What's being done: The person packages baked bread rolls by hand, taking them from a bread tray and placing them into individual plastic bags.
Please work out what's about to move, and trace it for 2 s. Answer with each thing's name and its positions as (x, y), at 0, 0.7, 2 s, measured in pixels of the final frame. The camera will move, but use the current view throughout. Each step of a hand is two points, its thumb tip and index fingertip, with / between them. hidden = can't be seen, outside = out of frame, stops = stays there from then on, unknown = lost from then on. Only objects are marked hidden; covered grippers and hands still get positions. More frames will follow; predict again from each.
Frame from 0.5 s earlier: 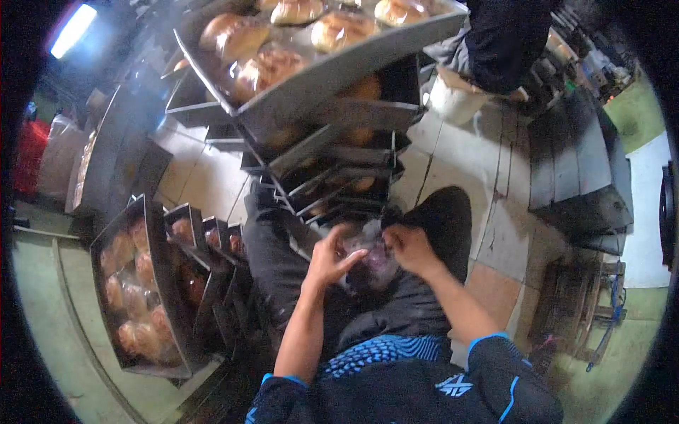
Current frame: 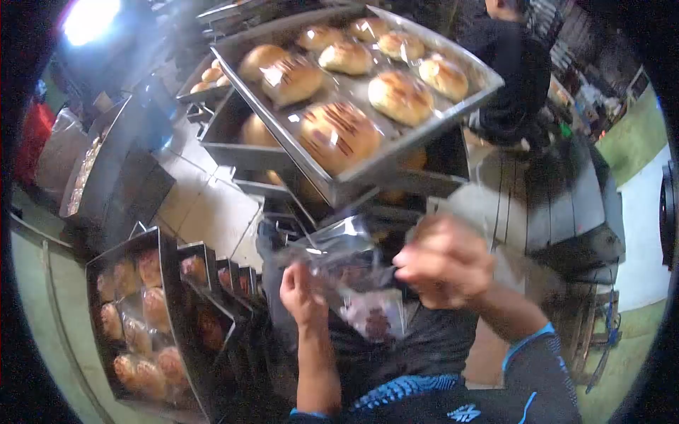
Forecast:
clear plastic bag: (342, 265) (298, 270) (375, 335)
golden bread roll: (261, 61) (269, 40) (353, 317)
left hand: (298, 266)/(303, 265) (269, 268)/(274, 264) (364, 370)/(322, 278)
right hand: (409, 254)/(408, 241) (256, 40)/(267, 38) (390, 360)/(368, 348)

